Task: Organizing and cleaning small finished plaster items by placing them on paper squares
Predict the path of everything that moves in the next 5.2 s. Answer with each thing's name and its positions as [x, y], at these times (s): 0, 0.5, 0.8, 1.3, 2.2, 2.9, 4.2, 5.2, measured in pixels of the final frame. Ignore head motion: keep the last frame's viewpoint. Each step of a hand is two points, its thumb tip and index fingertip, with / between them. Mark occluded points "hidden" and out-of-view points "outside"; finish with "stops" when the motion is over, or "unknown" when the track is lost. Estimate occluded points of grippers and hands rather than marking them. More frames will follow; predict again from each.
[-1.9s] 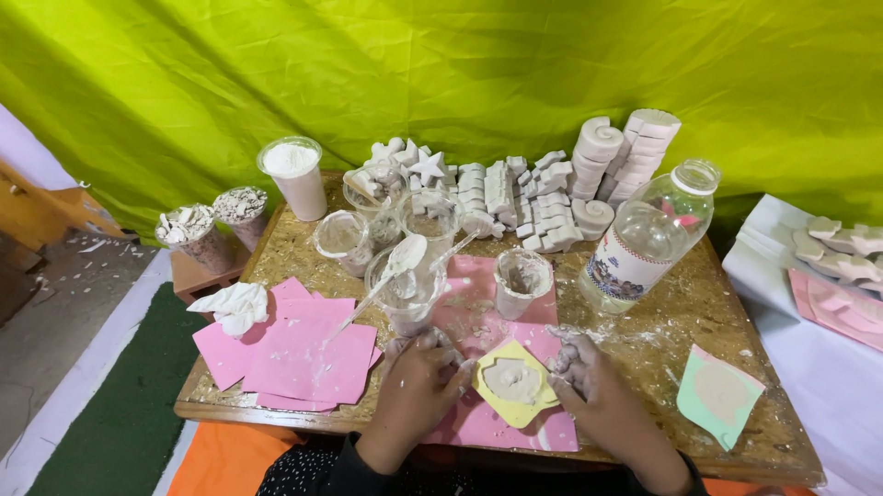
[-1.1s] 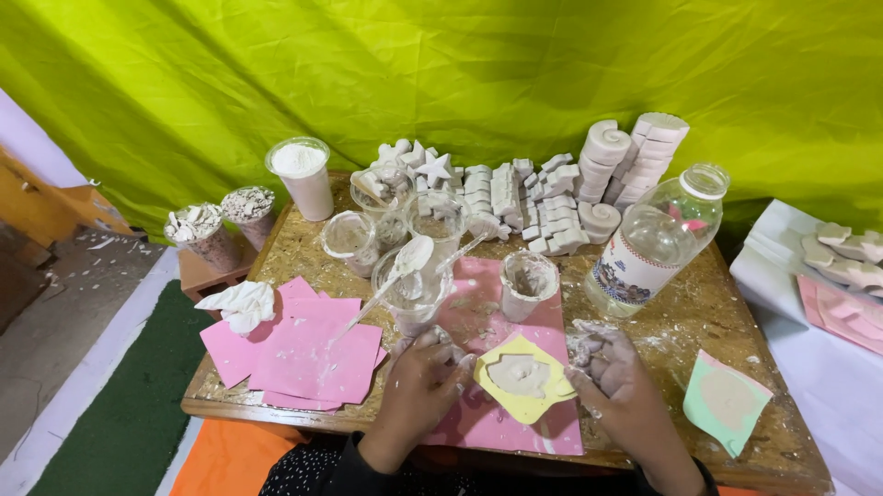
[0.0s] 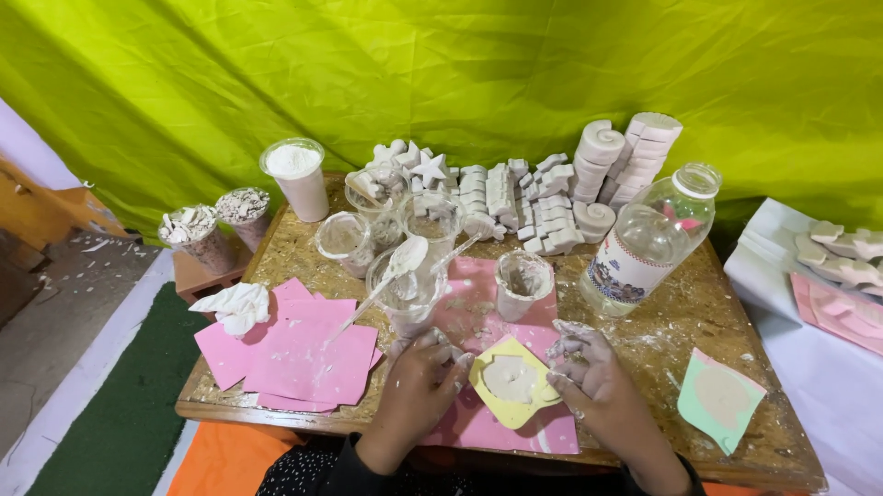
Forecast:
right hand: [547, 379]/[570, 331] [552, 374]/[561, 342] [548, 376]/[557, 349] [544, 370]/[549, 353] [546, 372]/[553, 343] [537, 378]/[542, 346] [541, 380]/[548, 341] [522, 380]/[541, 346]

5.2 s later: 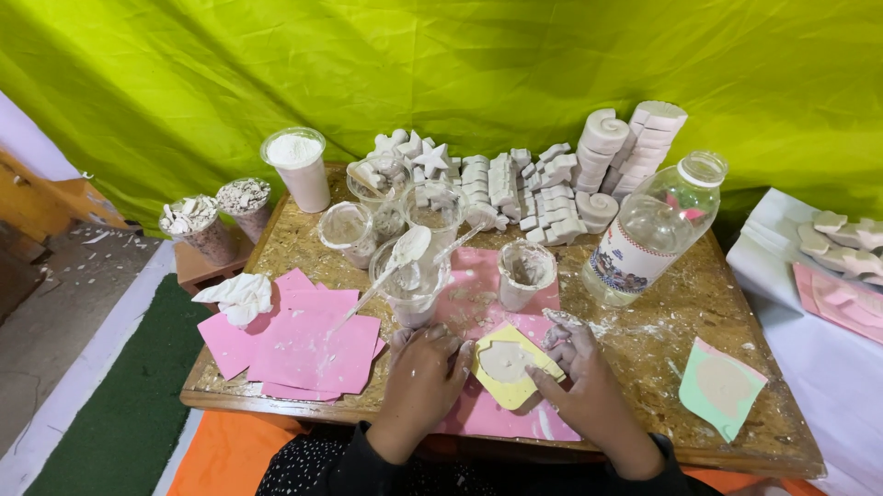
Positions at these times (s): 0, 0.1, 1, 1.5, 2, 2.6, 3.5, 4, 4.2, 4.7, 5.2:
yellow mold filled with plaster: [512, 364] [512, 363] [515, 361] [555, 337] [641, 340] stops
small plaster-coated mixing cup: [526, 273] [526, 273] [526, 273] [526, 273] [526, 273] [526, 273] [499, 315] [497, 353] [497, 355] [494, 353] [491, 333]
left hand: [468, 348]/[458, 365] [468, 348]/[459, 364] [466, 347]/[462, 354] [506, 351]/[505, 367] [494, 347]/[494, 359] [476, 338]/[476, 326] [501, 365]/[461, 293] [503, 377]/[487, 314] [505, 375]/[494, 321] [505, 377]/[488, 315] [499, 368]/[469, 298]
right hand: [526, 368]/[545, 335] [535, 362]/[550, 343] [534, 361]/[551, 351] [583, 315]/[601, 305] [605, 297]/[648, 278] [551, 342]/[585, 309] [508, 344]/[529, 286] [506, 377]/[511, 343] [507, 368]/[513, 347] [522, 363]/[516, 350] [543, 344]/[552, 346]

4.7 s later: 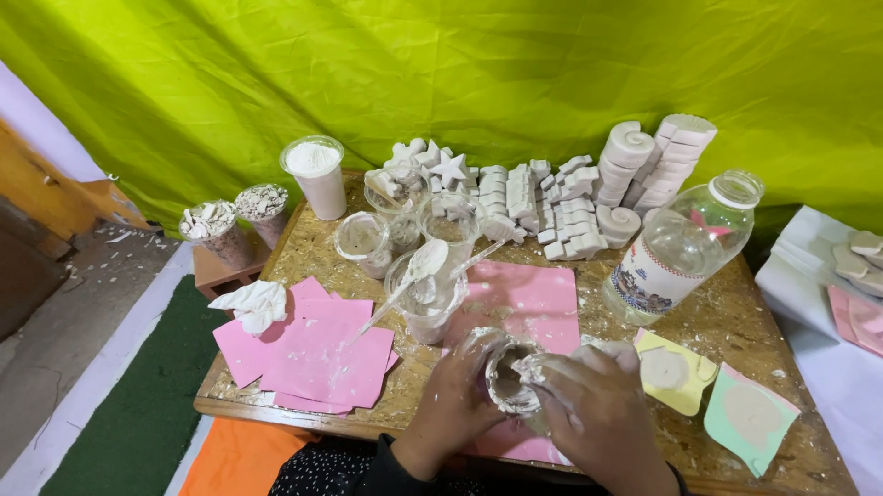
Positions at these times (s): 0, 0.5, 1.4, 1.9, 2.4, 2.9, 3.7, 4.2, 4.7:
small plaster-coated mixing cup: [515, 376] [512, 355] [520, 321] stops
short plaster-coated stirring stick: [528, 369] [537, 363] [542, 317] stops
crumpled white tissue: [254, 303] [254, 303] [254, 303] [254, 303] [254, 303] [240, 304] [540, 353] [548, 391] [555, 395]
left hand: [526, 402]/[510, 337] [520, 391]/[490, 318] [515, 358]/[499, 294] [509, 355]/[505, 340] [368, 378]/[352, 411] [248, 313]/[248, 317] [518, 395]/[516, 370] [537, 411]/[525, 390] [538, 412]/[540, 414]
right hand: [544, 388]/[539, 375] [566, 369]/[575, 370] [586, 334]/[591, 329] [561, 336]/[577, 315] [577, 334]/[595, 313] [609, 324]/[600, 309] [617, 430]/[568, 373] [578, 417]/[560, 361] [563, 421]/[547, 404]

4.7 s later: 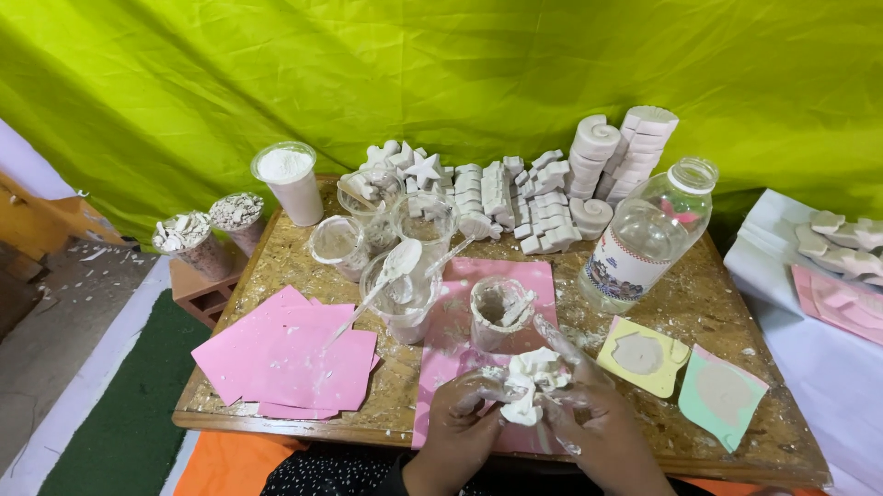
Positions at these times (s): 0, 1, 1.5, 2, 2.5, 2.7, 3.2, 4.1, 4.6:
crumpled white tissue: [530, 382] [524, 372] [536, 402] [535, 394] [503, 361] [500, 361] [492, 362] [464, 374] [453, 374]
left hand: [514, 400]/[516, 402] [513, 388]/[512, 373] [528, 408]/[534, 401] [520, 405]/[522, 398] [494, 368]/[498, 358] [486, 371]/[492, 353] [484, 382]/[490, 364] [453, 385]/[469, 376] [440, 380]/[450, 372]
right hand: [540, 407]/[525, 391] [545, 396]/[546, 383] [543, 401]/[549, 393] [577, 414]/[565, 380] [558, 364]/[556, 355] [564, 356]/[547, 363] [533, 366]/[539, 358] [536, 359]/[538, 378] [535, 373]/[534, 365]

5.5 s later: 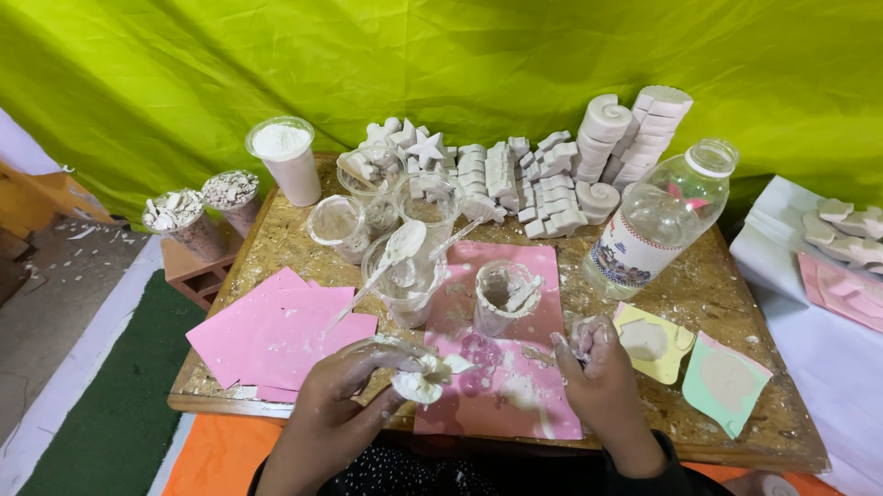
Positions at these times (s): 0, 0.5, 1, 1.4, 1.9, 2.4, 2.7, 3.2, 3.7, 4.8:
small plaster-coated mixing cup: [504, 295] [504, 295] [504, 295] [504, 295] [504, 295] [504, 295] [506, 297] [511, 339] [512, 342] [522, 265]
short plaster-coated stirring stick: [524, 292] [524, 292] [524, 292] [524, 292] [524, 292] [524, 292] [524, 292] [533, 338] [533, 348] [551, 250]
crumpled white tissue: [425, 378] [182, 311] [325, 297] stops
left hand: [409, 384]/[421, 365] [178, 324]/[144, 343] [264, 286]/[265, 267] [364, 409]/[372, 416] [451, 354]/[468, 332] [495, 339]/[492, 335] [534, 348]/[486, 258] [520, 356]/[525, 326] [522, 361]/[523, 316] [516, 286]/[526, 258]
right hand: [554, 344]/[597, 308] [551, 349]/[562, 368] [552, 354]/[563, 333] [548, 347]/[556, 326] [558, 348]/[554, 322] [556, 343]/[551, 328] [564, 335]/[566, 296] [561, 355]/[557, 333] [565, 374]/[585, 363] [596, 328]/[592, 312]

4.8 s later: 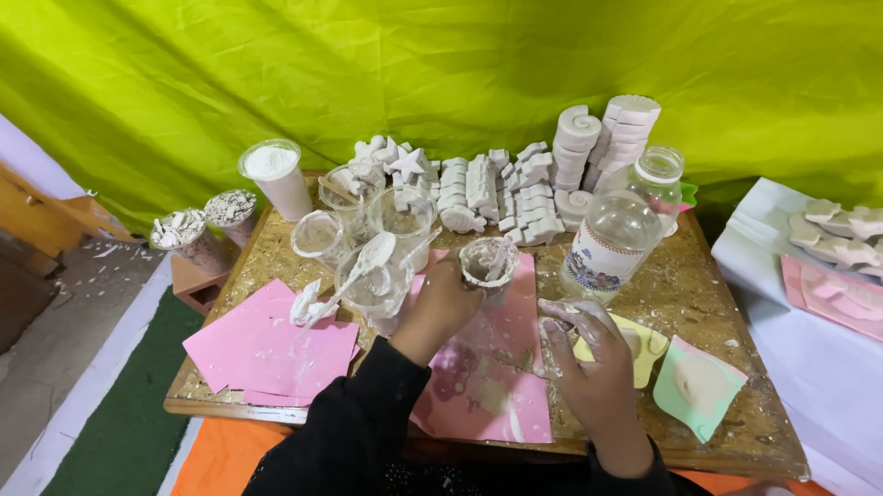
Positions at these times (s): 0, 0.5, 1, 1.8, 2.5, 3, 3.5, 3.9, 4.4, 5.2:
pink paper square with damp patch: [832, 293] [832, 293] [832, 293] [832, 293] [832, 293] [832, 293] [832, 293] [832, 293] [812, 294] [692, 330]
left hand: [482, 289]/[493, 262] [489, 319]/[479, 281] [450, 363]/[470, 348] [450, 368]/[453, 366] [433, 360]/[457, 336] [447, 363]/[455, 357] [451, 361]/[448, 370] [452, 361]/[458, 346] [459, 363]/[472, 350] [464, 370]/[470, 347]
right hand: [550, 327]/[548, 311] [522, 354]/[528, 358] [512, 359]/[494, 340] [473, 387]/[472, 367] [526, 369]/[510, 340] [794, 322]/[818, 289] [803, 326]/[828, 301] [806, 326]/[836, 307] [776, 319]/[819, 279] [749, 333]/[719, 315]

